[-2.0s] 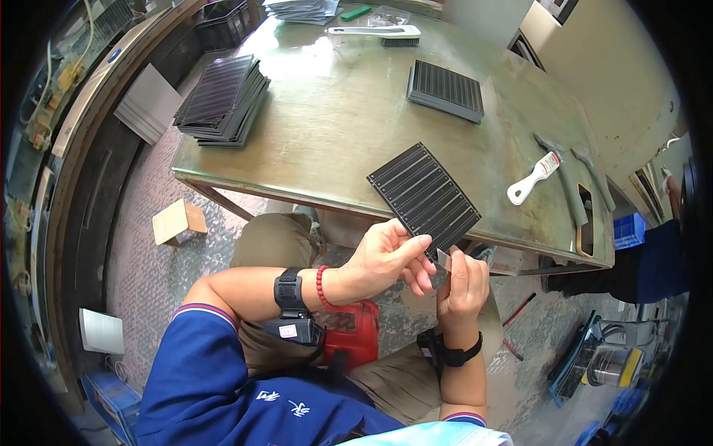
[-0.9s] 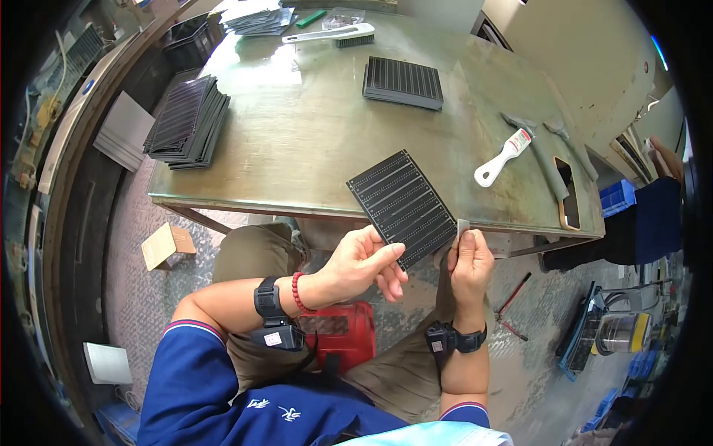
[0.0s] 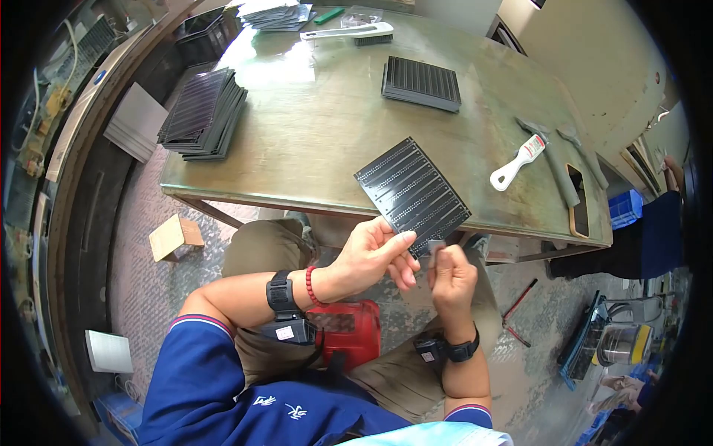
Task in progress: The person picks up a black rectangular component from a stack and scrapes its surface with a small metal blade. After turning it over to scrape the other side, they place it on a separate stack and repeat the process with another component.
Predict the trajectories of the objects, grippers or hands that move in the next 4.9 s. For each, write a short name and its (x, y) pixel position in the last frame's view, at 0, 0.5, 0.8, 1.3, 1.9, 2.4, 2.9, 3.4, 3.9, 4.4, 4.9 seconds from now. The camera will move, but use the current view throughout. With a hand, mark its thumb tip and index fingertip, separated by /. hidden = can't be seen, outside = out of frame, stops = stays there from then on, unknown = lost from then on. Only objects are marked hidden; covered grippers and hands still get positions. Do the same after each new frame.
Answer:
black rectangular circuit panel: (412, 195) (410, 194) (403, 191) (400, 188) (400, 186) (401, 184) (420, 165) (442, 219) (441, 217) (443, 221) (446, 221)
small metal blade: (436, 249) (453, 228) (436, 236) (416, 246) (428, 242) (438, 241) (488, 234) (490, 233) (483, 240) stops
left hand: (409, 234)/(416, 236) (410, 233)/(414, 238) (405, 230)/(410, 235) (402, 224)/(407, 229) (404, 224)/(408, 229) (401, 221)/(407, 229) (391, 214)/(379, 215) (415, 251)/(412, 256) (428, 269)/(425, 240) (412, 274)/(418, 241) (423, 275)/(417, 259)
right hand: (439, 249)/(433, 266) (454, 241)/(457, 233) (440, 247)/(441, 240) (424, 256)/(424, 248) (431, 251)/(433, 244) (438, 250)/(438, 244) (482, 244)/(477, 237) (483, 242)/(479, 234) (459, 247)/(465, 258) (464, 249)/(464, 250) (468, 248)/(468, 247)

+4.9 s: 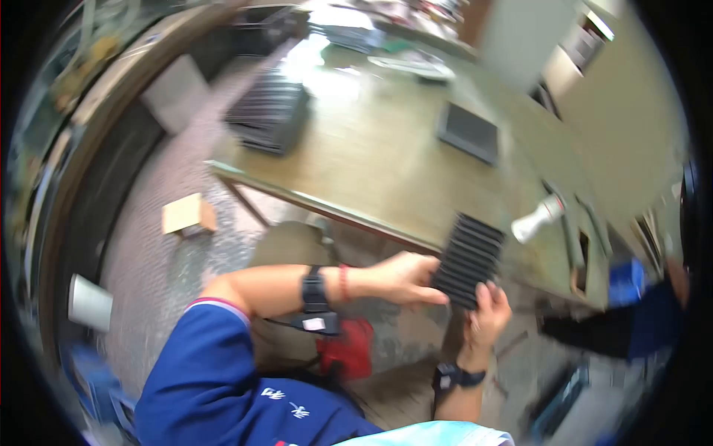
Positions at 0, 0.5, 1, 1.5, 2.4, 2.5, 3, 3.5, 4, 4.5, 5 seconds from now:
black rectangular circuit panel: (468, 260) (288, 88) (269, 105) (269, 97) stops
small metal blade: (498, 282) (499, 281) (504, 293) (484, 292) (451, 280) (446, 276) (439, 275) (428, 278) (424, 279) (429, 281) (429, 283)
left hand: (443, 301)/(439, 287) (256, 89)/(261, 91) (286, 80)/(257, 59) (265, 83)/(274, 48) (228, 114)/(266, 101) (257, 97)/(288, 85) (281, 87)/(294, 66) (280, 97)/(288, 61) (335, 74)/(347, 9) (467, 167)/(496, 123) (454, 147)/(477, 126)
right hand: (482, 286)/(481, 286) (488, 283)/(481, 285) (493, 289)/(487, 294) (480, 306)/(482, 300) (447, 292)/(449, 293) (442, 288)/(446, 291) (435, 286)/(441, 289) (428, 289)/(431, 289) stops

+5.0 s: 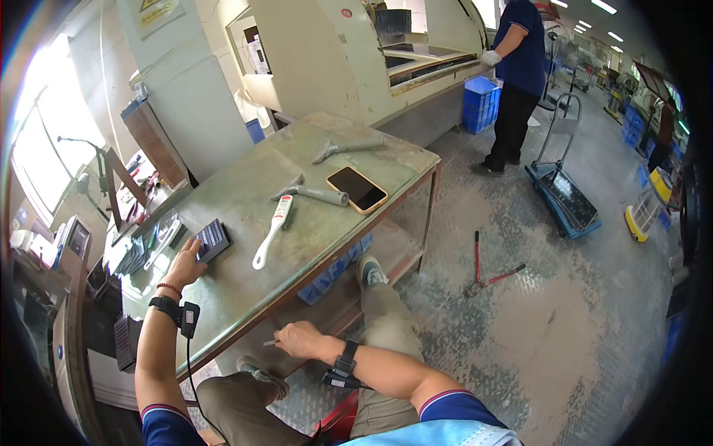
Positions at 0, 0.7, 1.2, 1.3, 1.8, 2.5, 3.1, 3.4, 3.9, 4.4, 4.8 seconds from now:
black rectangular circuit panel: (209, 239) (209, 242) (208, 241) (209, 242) (206, 284) (256, 311) (287, 365) (282, 367) (274, 366) (270, 357) (265, 354)
small metal blade: (271, 342) (271, 343) (272, 343) (273, 343) (273, 312) (298, 284) (285, 317) (276, 315) (280, 314) (273, 318) (256, 342)
left hand: (202, 266)/(199, 240) (199, 266)/(201, 250) (199, 263)/(197, 252) (191, 256)/(190, 249) (191, 309)/(190, 302) (241, 338)/(239, 330) (253, 353)/(266, 346) (273, 362)/(287, 356) (266, 357)/(279, 355) (264, 358)/(272, 353) (269, 363)/(256, 342)
right hand: (276, 345)/(283, 343) (278, 346)/(284, 344) (278, 346)/(283, 342) (277, 346)/(283, 342) (271, 317)/(277, 323) (291, 288)/(287, 304) (280, 331)/(283, 337) (275, 330)/(279, 333) (282, 320)/(284, 319) (280, 324)/(274, 317) (271, 347)/(257, 334)

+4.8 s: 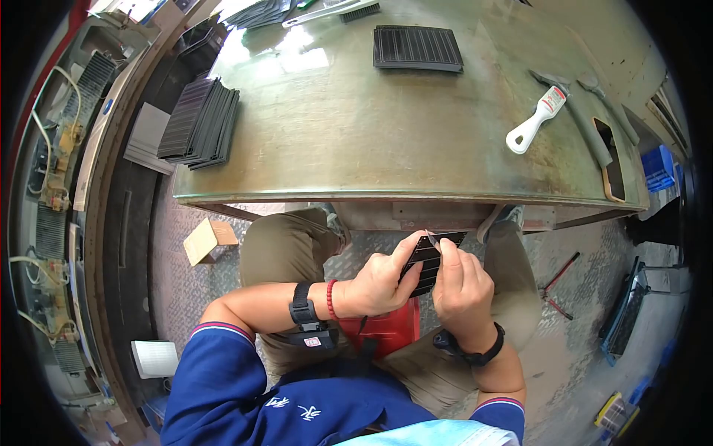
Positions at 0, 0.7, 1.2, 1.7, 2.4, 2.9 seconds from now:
black rectangular circuit panel: (427, 261) (437, 243) (435, 249) (426, 261) (417, 262) (419, 269)
small metal blade: (433, 241) (431, 242) (433, 238) (447, 230) (450, 235) (429, 244)
left hand: (415, 267)/(424, 233) (417, 264)/(425, 235) (415, 264)/(425, 241) (409, 265)/(422, 243) (406, 241)/(412, 226) (411, 250)/(413, 220)
right hand: (445, 260)/(449, 236) (439, 257)/(447, 241) (444, 258)/(448, 242) (457, 254)/(458, 237) (459, 246)/(462, 235) (447, 266)/(445, 239)

